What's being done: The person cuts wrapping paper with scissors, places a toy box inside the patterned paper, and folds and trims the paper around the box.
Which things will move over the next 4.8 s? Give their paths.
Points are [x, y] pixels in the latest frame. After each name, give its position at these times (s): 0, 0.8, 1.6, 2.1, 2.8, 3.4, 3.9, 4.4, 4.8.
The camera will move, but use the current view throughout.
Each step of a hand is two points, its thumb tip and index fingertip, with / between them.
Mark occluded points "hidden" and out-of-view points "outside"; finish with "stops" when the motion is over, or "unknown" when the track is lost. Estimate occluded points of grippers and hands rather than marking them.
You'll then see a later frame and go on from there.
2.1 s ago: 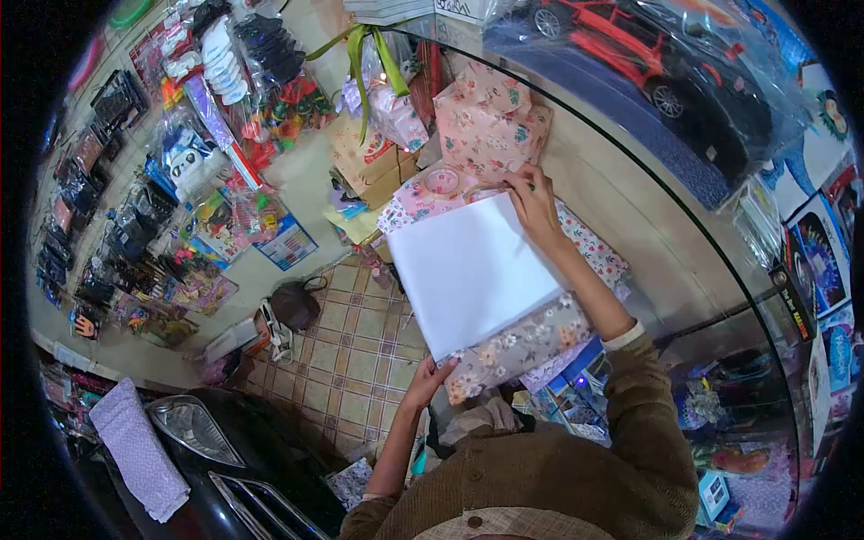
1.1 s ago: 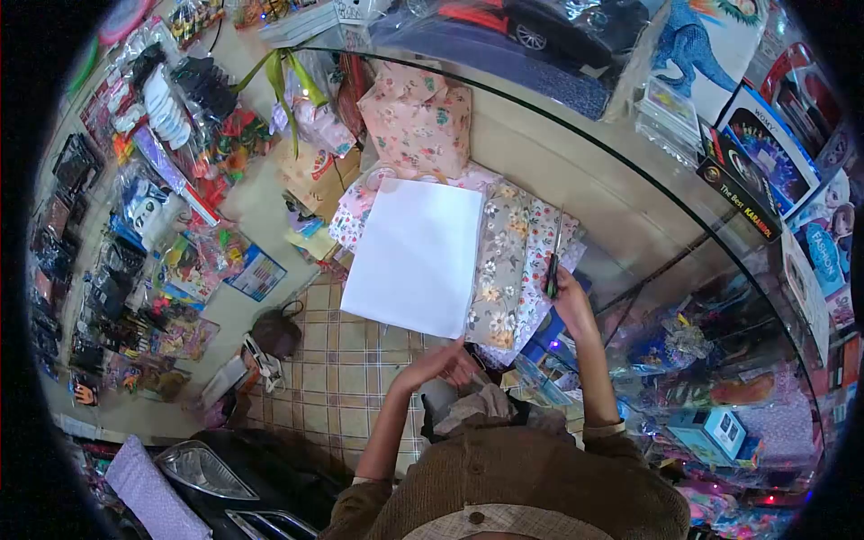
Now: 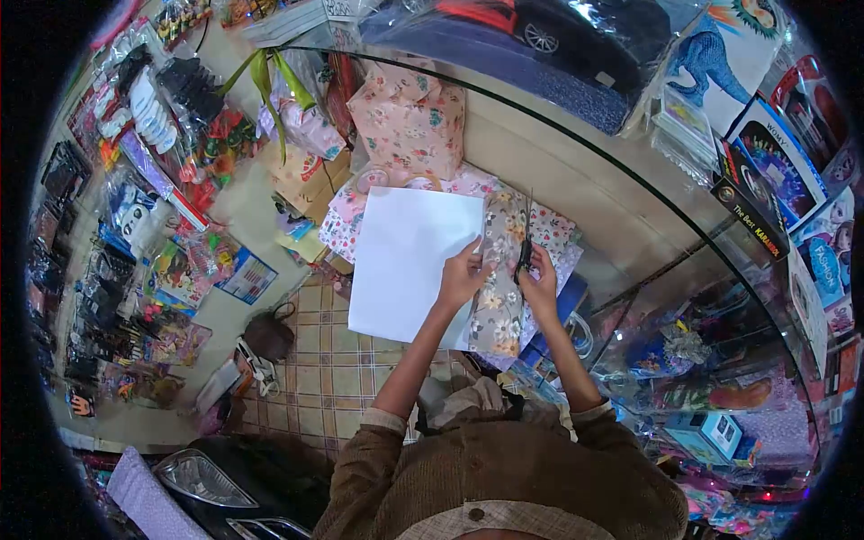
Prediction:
scissors with black and green handles: [527, 242] [501, 245] [527, 336] [525, 393] [520, 386] [506, 373] stops
left hand: [493, 265]/[481, 240] [489, 283]/[491, 256] [496, 280]/[495, 253] [496, 279]/[489, 254] [483, 307]/[490, 259] [487, 308]/[488, 259] [488, 320]/[489, 258] unknown
right hand: [512, 266]/[528, 245] [500, 277]/[518, 247] [510, 358]/[516, 333] [520, 417]/[516, 398] [520, 412]/[510, 395] [505, 391]/[496, 388] stops

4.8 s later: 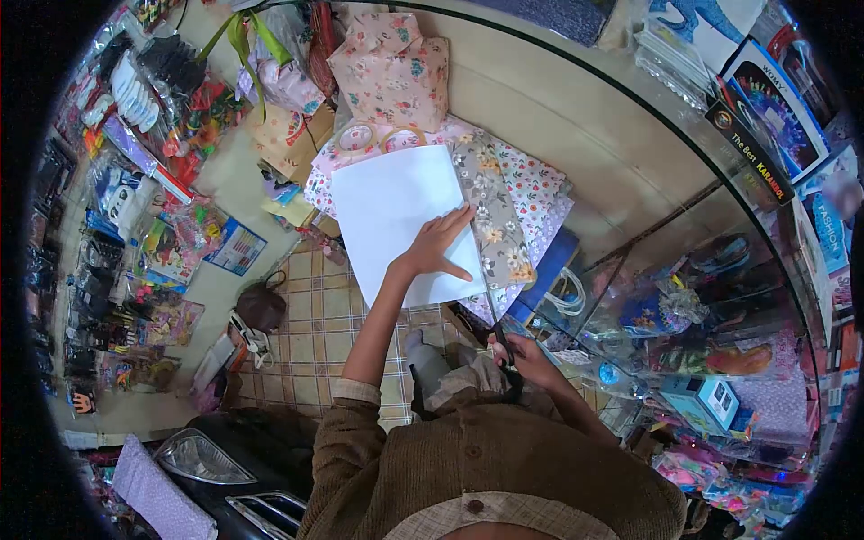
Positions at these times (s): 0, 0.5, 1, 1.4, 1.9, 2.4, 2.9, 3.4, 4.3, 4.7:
scissors with black and green handles: [497, 328] [496, 326] [494, 321] [492, 310] [492, 307] [491, 303] [490, 301] [516, 336] [517, 220] [514, 220]
right hand: [495, 348]/[488, 342] [495, 346]/[488, 345] [491, 339]/[490, 347] [490, 331]/[486, 334] [487, 327]/[484, 332] [488, 323]/[484, 331] [486, 323]/[483, 331] [530, 355]/[519, 363] [501, 252]/[525, 222] [499, 252]/[523, 222]

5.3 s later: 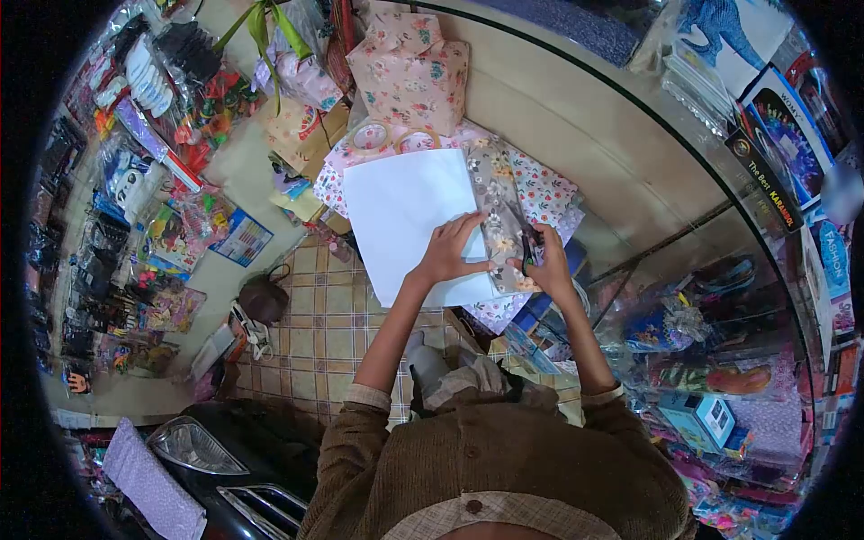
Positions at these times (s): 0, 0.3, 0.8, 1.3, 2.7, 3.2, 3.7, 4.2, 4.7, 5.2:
gray floral wrapping paper with white back: [437, 224] [436, 226] [445, 218] [446, 215] [468, 225] [482, 211] [471, 229] [470, 227] [472, 238] [463, 244]
scissors with black and green handles: [527, 235] [540, 235] [519, 272] [543, 217] [549, 292] [528, 257] [543, 234] [509, 211] [509, 226] [562, 222]
left hand: [492, 269]/[483, 215] [491, 249]/[481, 215] [507, 276]/[481, 223] [499, 292]/[489, 224] [422, 285]/[451, 261] [475, 268]/[480, 243] [484, 251]/[478, 221] [469, 258]/[474, 236] [402, 259]/[393, 252] [395, 264]/[381, 251]
right hand: [510, 259]/[535, 229] [519, 253]/[534, 238] [500, 303]/[500, 290] [535, 237]/[538, 204] [557, 321]/[542, 307] [520, 277]/[512, 270] [535, 267]/[545, 241] [518, 249]/[527, 215] [524, 262]/[530, 226] [543, 246]/[572, 225]

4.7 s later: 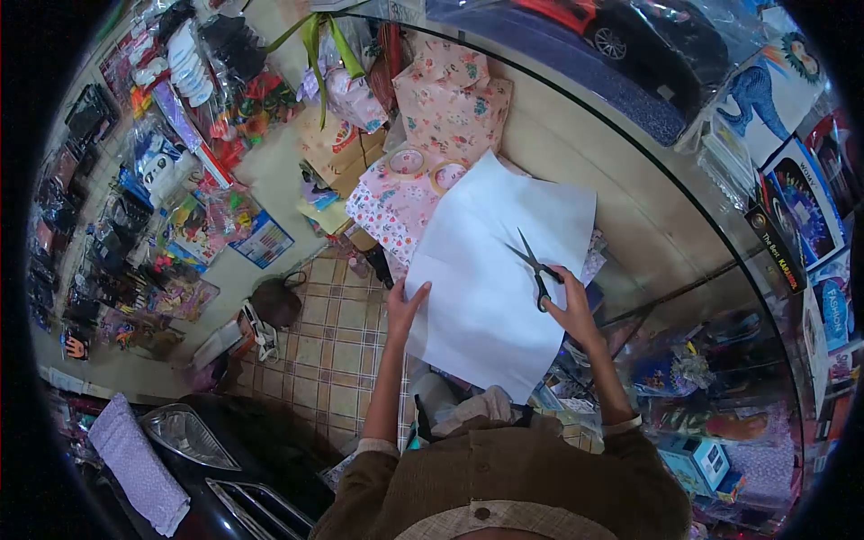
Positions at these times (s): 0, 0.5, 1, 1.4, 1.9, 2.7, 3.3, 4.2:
gray floral wrapping paper with white back: [498, 274] [490, 279] [503, 260] [526, 229] [545, 245] stops
scissors with black and green handles: [535, 266] [585, 266] [605, 303] [616, 309] [515, 269] [520, 233] [521, 244] [521, 244]
left hand: [428, 286]/[419, 279] [424, 292]/[411, 278] [402, 266]/[390, 249] [425, 221]/[414, 200] [505, 179]/[496, 160] [473, 275]/[481, 250] [346, 284]/[351, 271] [332, 342]/[333, 332]
right hand: [546, 302]/[555, 268] [564, 288]/[594, 270] [594, 289]/[621, 286] [616, 303]/[637, 304] [513, 294]/[533, 269] [518, 250]/[533, 240] [391, 256]/[395, 229] [405, 254]/[413, 228]

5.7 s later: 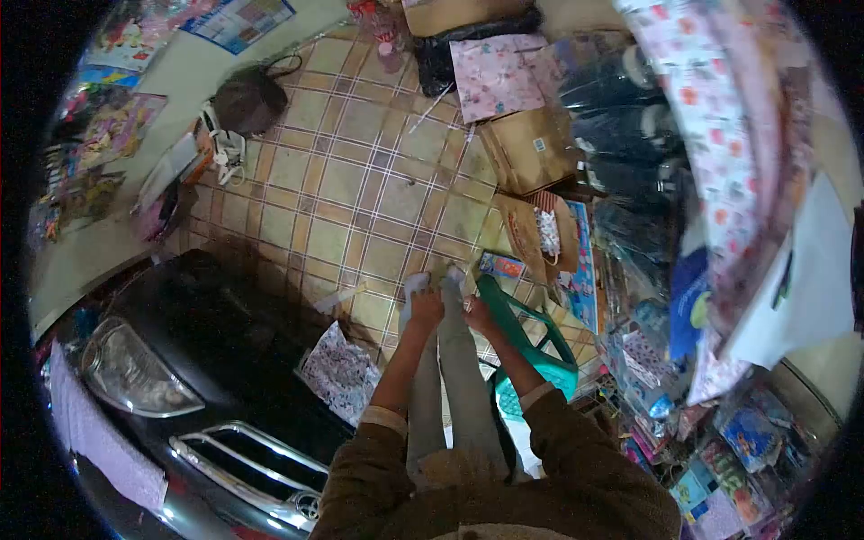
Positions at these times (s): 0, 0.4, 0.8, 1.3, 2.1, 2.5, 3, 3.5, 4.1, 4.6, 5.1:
gray floral wrapping paper with white back: [798, 286] [798, 286] [798, 286] [798, 286] [798, 286] [798, 286] [794, 274] [800, 284] [793, 284] [779, 285] [773, 283]
scissors with black and green handles: [783, 286] [783, 286] [783, 286] [783, 286] [783, 286] [783, 286] [783, 286] [796, 245] [803, 231] [781, 228] [788, 237]
blue and orange toy box: [502, 266] [502, 266] [495, 255] [414, 233] outside [776, 441] [805, 266] [801, 232] [801, 232] [801, 232] [793, 229]
left hand: [441, 305]/[438, 287] [440, 273]/[438, 264] [423, 284]/[419, 277] [417, 270]/[402, 244] [472, 521]/[459, 458] [741, 425]/[763, 380] [758, 240]/[764, 194] [806, 216]/[785, 207] [796, 194]/[787, 185] [797, 225]/[804, 192] [779, 226]/[774, 135]
right hand: [458, 312]/[463, 295] [476, 260]/[484, 249] [483, 259]/[489, 242] [416, 226]/[430, 208] [557, 536]/[623, 468] [763, 428]/[796, 374] [803, 259]/[816, 223] [782, 273]/[806, 255] [805, 252]/[799, 231] [784, 243]/[783, 216] [788, 249]/[789, 227]

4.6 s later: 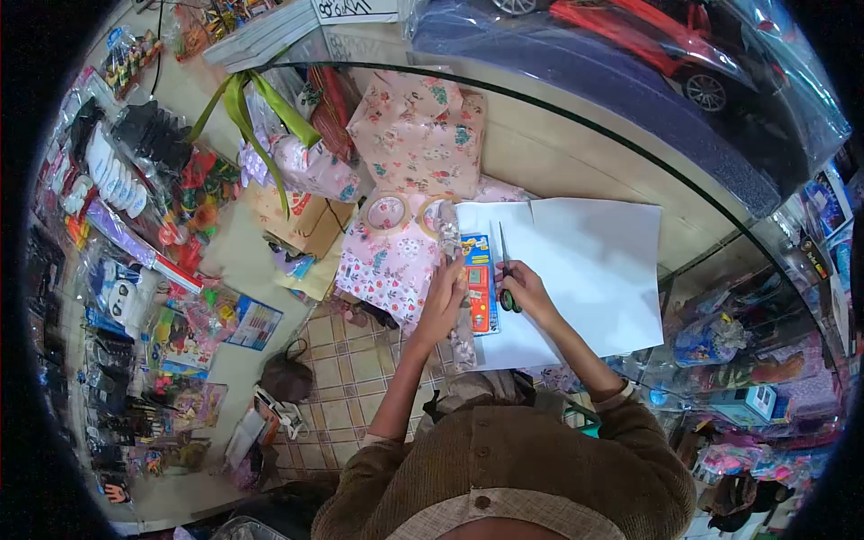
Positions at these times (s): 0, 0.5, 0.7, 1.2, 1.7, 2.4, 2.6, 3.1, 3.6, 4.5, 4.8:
gray floral wrapping paper with white back: [553, 281] [556, 282] [555, 282] [553, 282] [557, 281] [577, 279] [577, 276] [569, 275] [562, 276] stops
scissors with black and green handles: [506, 270] [508, 271] [510, 269] [515, 259] [509, 262] [549, 256] [548, 252] [544, 258] [544, 270] [536, 267] [540, 275]
left hand: [466, 287]/[464, 266] [466, 295]/[439, 265] [463, 300]/[438, 264] [465, 305]/[441, 256] [477, 287]/[460, 242] [519, 283]/[524, 255] [526, 284]/[531, 255] [536, 296]/[532, 256] [514, 294]/[483, 257] [521, 321]/[511, 279] [518, 319]/[509, 278]
right hand: [503, 280]/[496, 268] [500, 283]/[499, 271] [493, 283]/[501, 274] [487, 273]/[503, 268] [487, 273]/[505, 273] [530, 259]/[529, 260] [530, 256]/[530, 257] [526, 269]/[530, 266] [526, 278]/[523, 271] [520, 285]/[529, 272] [531, 282]/[533, 265]

